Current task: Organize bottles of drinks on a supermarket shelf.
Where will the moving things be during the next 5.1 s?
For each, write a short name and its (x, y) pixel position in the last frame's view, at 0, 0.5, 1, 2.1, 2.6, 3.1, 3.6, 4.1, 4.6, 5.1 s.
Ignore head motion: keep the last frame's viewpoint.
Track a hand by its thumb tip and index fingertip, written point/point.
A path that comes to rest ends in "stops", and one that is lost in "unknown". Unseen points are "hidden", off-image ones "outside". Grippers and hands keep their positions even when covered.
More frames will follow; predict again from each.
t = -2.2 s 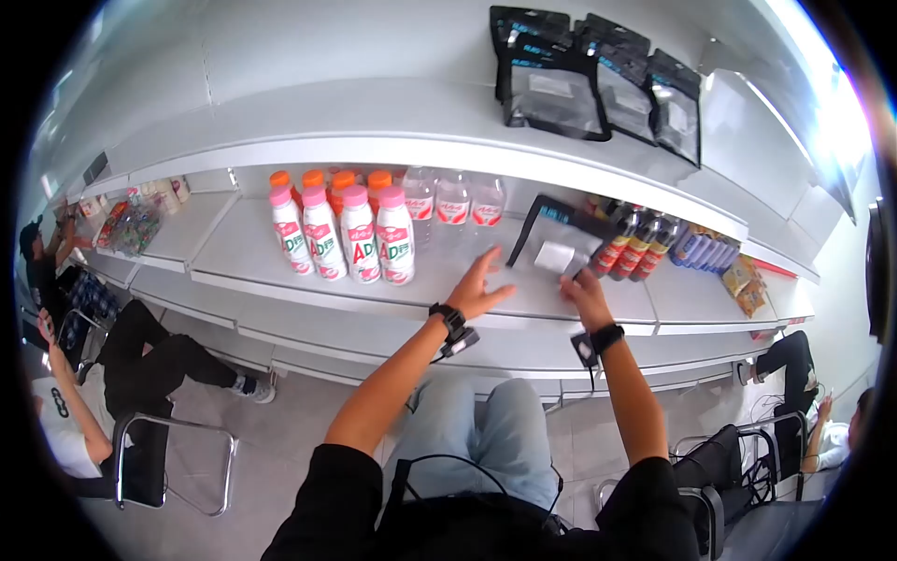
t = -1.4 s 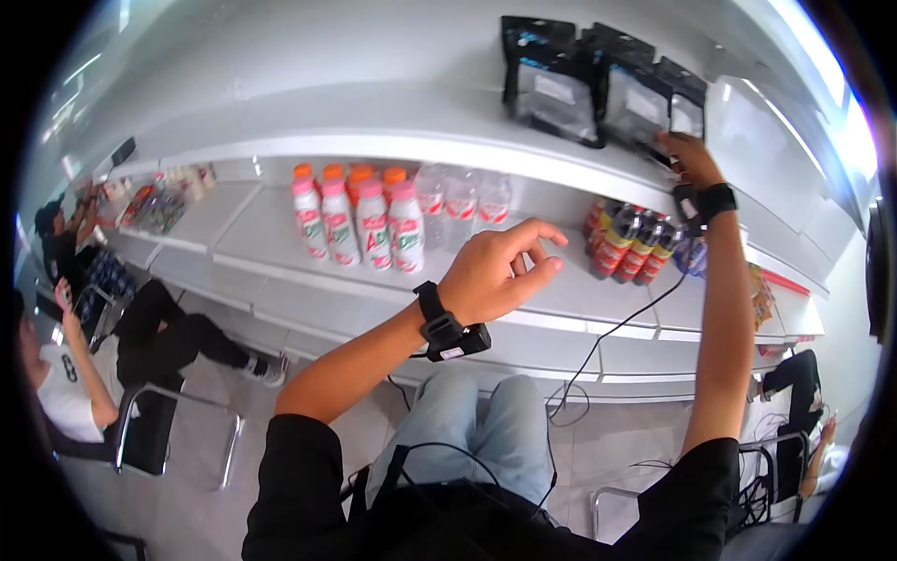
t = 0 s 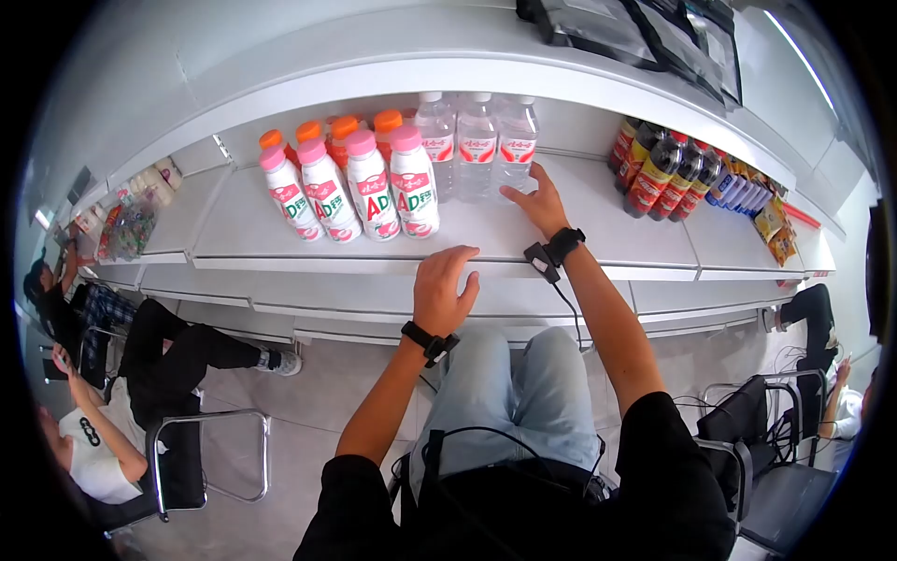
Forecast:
clear water bottle with red label: (517, 146) (580, 162) (608, 154) (611, 145) stops
clear water bottle with red label: (476, 147) (476, 147) (476, 147) (478, 152) (540, 155) (630, 162) (637, 154) stops
clear water bottle with red label: hidden (512, 139) (512, 139) (512, 139) (512, 139) (512, 139) (512, 139) (513, 145) (607, 169) (631, 173)
left hand: (472, 273)/(475, 251) (563, 208)/(550, 171) (590, 170)/(573, 149) (488, 204)/(457, 170) (523, 205)/(505, 170) (603, 194)/(596, 169) (551, 190)/(534, 154) (510, 184)/(493, 158) (588, 207)/(579, 180) (603, 213)/(603, 185)
right hand: (504, 189)/(523, 164) (569, 205)/(583, 180) (589, 193)/(600, 176) (495, 196)/(490, 172) (545, 210)/(544, 179) (605, 204)/(614, 181) (580, 202)/(577, 183) (516, 184)/(525, 151) (593, 213)/(612, 188) (614, 215)/(632, 200)

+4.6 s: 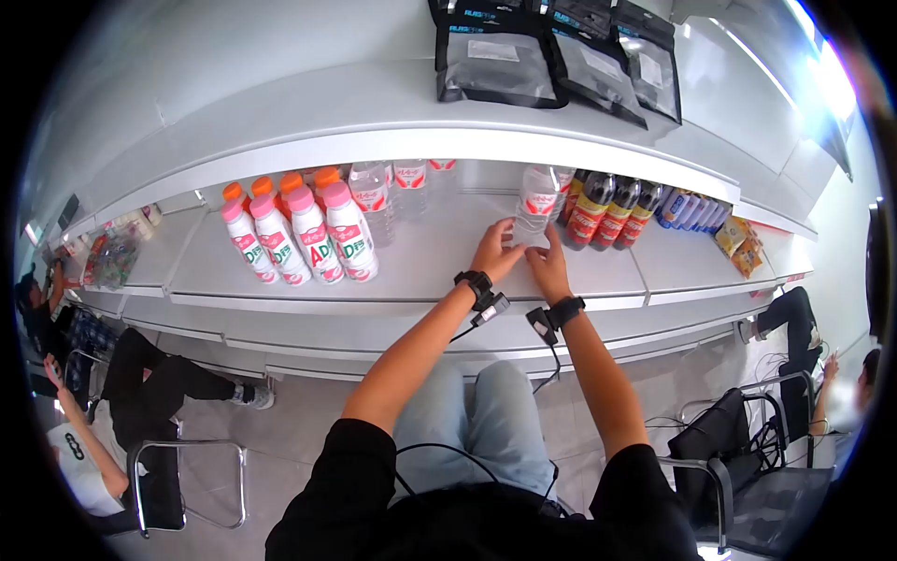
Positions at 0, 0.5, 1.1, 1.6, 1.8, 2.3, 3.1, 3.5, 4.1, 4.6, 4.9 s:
clear water bottle with red label: (535, 206) (562, 207) (563, 209) (556, 212) stops
clear water bottle with red label: (411, 187) (411, 187) (411, 187) (411, 187) (411, 183) (435, 182) (512, 193) (512, 193) hidden hidden hidden
clear water bottle with red label: (443, 174) (443, 174) (443, 174) (443, 174) (443, 174) (443, 174) (443, 174) (443, 174) (440, 197) (472, 202) hidden
left hand: (521, 244)/(512, 219) (538, 249)/(538, 222) (542, 253)/(545, 224) (450, 220)/(414, 194) (438, 219)/(398, 203) (450, 206)/(415, 188) (517, 197)/(496, 182) (503, 206)/(484, 186) (446, 208)/(428, 187) (462, 198)/(450, 188) (477, 191)/(463, 187)
right hand: (527, 250)/(548, 224) (551, 250)/(568, 233) (553, 252)/(565, 232) (536, 250)/(531, 246) (541, 254)/(535, 250) (516, 253)/(509, 242) (510, 232)/(504, 221) (512, 233)/(507, 221) (459, 213)/(461, 190) (479, 203)/(477, 194) (478, 204)/(479, 190)

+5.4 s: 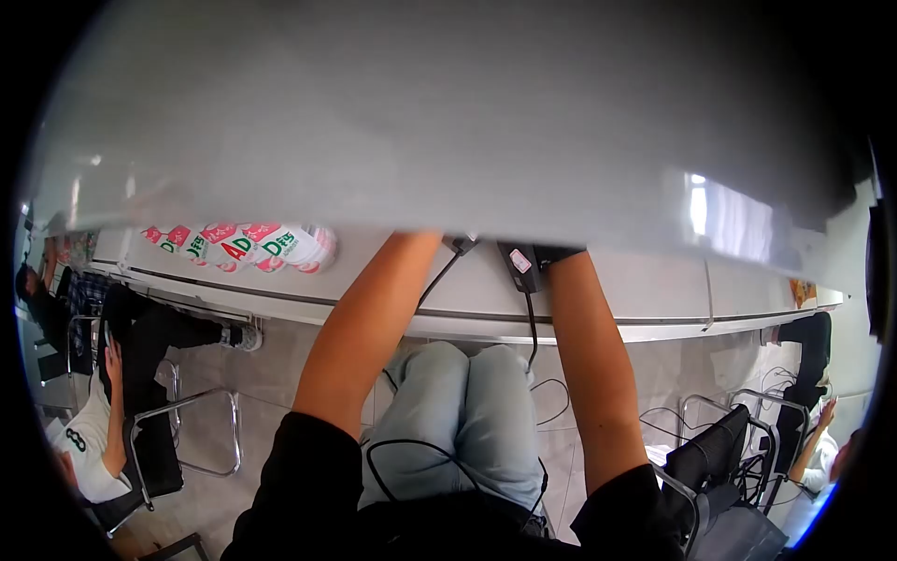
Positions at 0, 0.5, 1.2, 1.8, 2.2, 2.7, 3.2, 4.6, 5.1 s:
clear water bottle with red label: hidden hidden hidden hidden hidden (567, 187) (562, 181) (591, 146) (591, 146)
clear water bottle with red label: (298, 178) (298, 178) (298, 178) (298, 178) (298, 178) (298, 178) (298, 178) (304, 146) (471, 147)
left hand: (488, 147)/(474, 127) (489, 144)/(479, 126) (446, 113)/(425, 96) (477, 126)/(461, 110) (546, 166)/(532, 132) (547, 176)/(538, 146) (555, 173)/(546, 143) (372, 278)/(340, 244) (462, 194)/(449, 147)
right hand: (529, 157)/(527, 138) (526, 149)/(531, 137) (507, 141)/(506, 137) (492, 148)/(492, 139) (545, 163)/(562, 151) (557, 167)/(584, 154) (559, 162)/(595, 148) (335, 208)/(368, 155) (471, 199)/(511, 156)

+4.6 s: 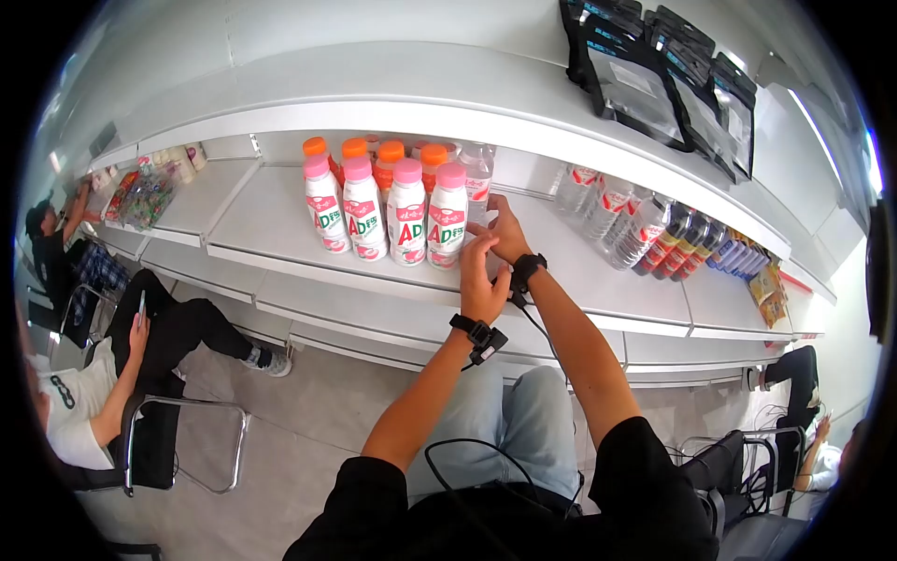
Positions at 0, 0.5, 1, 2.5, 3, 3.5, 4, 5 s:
clear water bottle with red label: (476, 182) (554, 203) (580, 207) (571, 199) stops
clear water bottle with red label: hidden (474, 181) (474, 181) (613, 228) (618, 225) stops
clear water bottle with red label: hidden hidden hidden (482, 169) (482, 169) (482, 169) (494, 168) (593, 219)
left hand: (501, 266)/(494, 238) (537, 235)/(530, 207) (565, 232)/(556, 205) (589, 258)/(581, 230) (607, 255)/(592, 233) (518, 189)/(486, 169) (506, 164)/(479, 147) (588, 247)/(564, 223)
right hand: (467, 228)/(488, 202) (547, 236)/(569, 213) (572, 230)/(578, 228) (593, 261)/(619, 243) (601, 271)/(623, 250) (600, 273)/(600, 268) stops

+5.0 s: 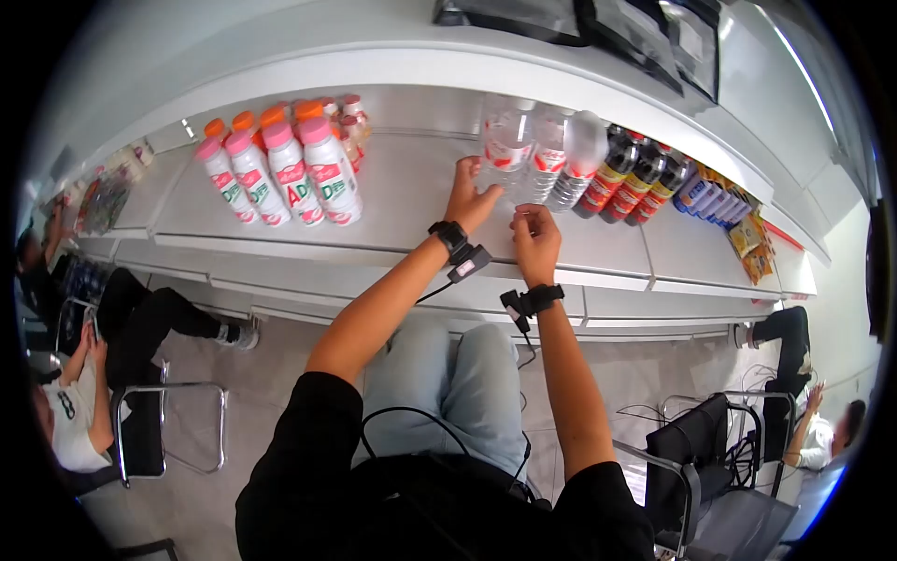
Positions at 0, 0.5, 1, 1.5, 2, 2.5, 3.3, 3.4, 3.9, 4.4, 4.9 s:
white AD milk bottle with pink cap: (332, 173) (332, 173) (332, 173) (357, 164) (435, 136) (460, 131) (452, 117) stops
white AD milk bottle with pink cap: (293, 175) (293, 175) (293, 175) (293, 175) (293, 175) (293, 175) (287, 175) (288, 173) (380, 160) (455, 135) (450, 130)
left hand: (504, 188)/(478, 163) (507, 192)/(481, 160) (351, 243)/(321, 210) (361, 233)/(336, 192) (434, 157)/(420, 134) (465, 141)/(451, 122) (305, 207)/(267, 182) (308, 203)/(269, 180) (391, 192)/(359, 154) (455, 160)/(455, 134) (430, 174)/(420, 146)
right hand: (519, 214)/(518, 210) (518, 217)/(517, 212) (367, 220)/(381, 183) (355, 217)/(372, 183) (428, 191)/(447, 169) (442, 182)/(453, 172) (444, 179)/(442, 176) (442, 180)/(440, 178) (444, 183)/(441, 178) (444, 179)/(441, 175) (452, 181)/(449, 176)

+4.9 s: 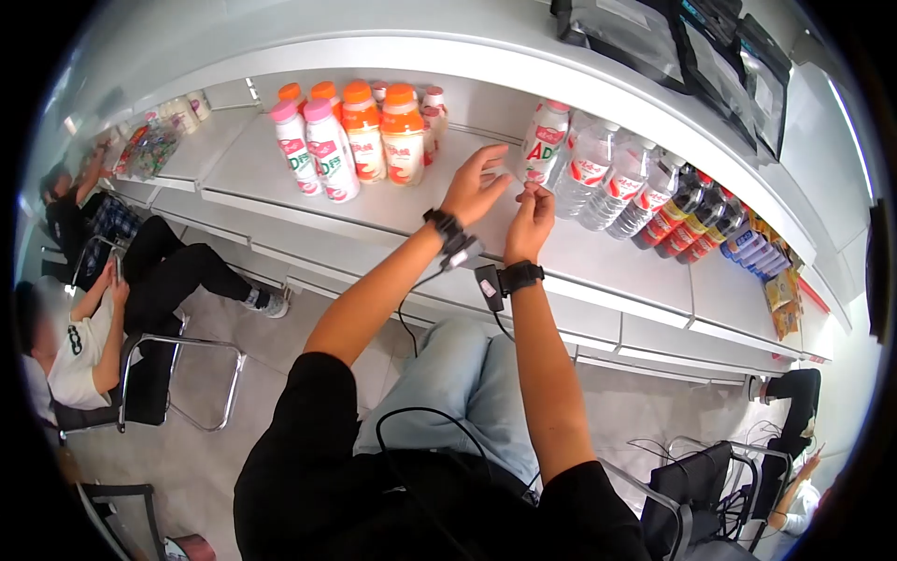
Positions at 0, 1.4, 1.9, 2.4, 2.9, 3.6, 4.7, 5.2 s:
white AD milk bottle with pink cap: (331, 151) (346, 173) (511, 157) (553, 157) (545, 163) stops
white AD milk bottle with pink cap: (296, 149) (296, 149) (296, 149) (296, 149) (296, 149) (368, 198) (553, 188) (552, 192)
left hand: (511, 180)/(503, 151) (364, 214)/(342, 183) (508, 204)/(490, 164) (524, 195)/(524, 174) (293, 173)/(256, 162) (376, 242)/(367, 205) (525, 235)/(516, 200) (421, 191)/(390, 153)
right hand: (529, 191)/(527, 186) (500, 192)/(495, 194) (526, 199)/(517, 208) (530, 195)/(535, 189) (516, 197)/(511, 198) (505, 223)/(499, 218) (545, 238)/(563, 213) (553, 239)/(564, 220)

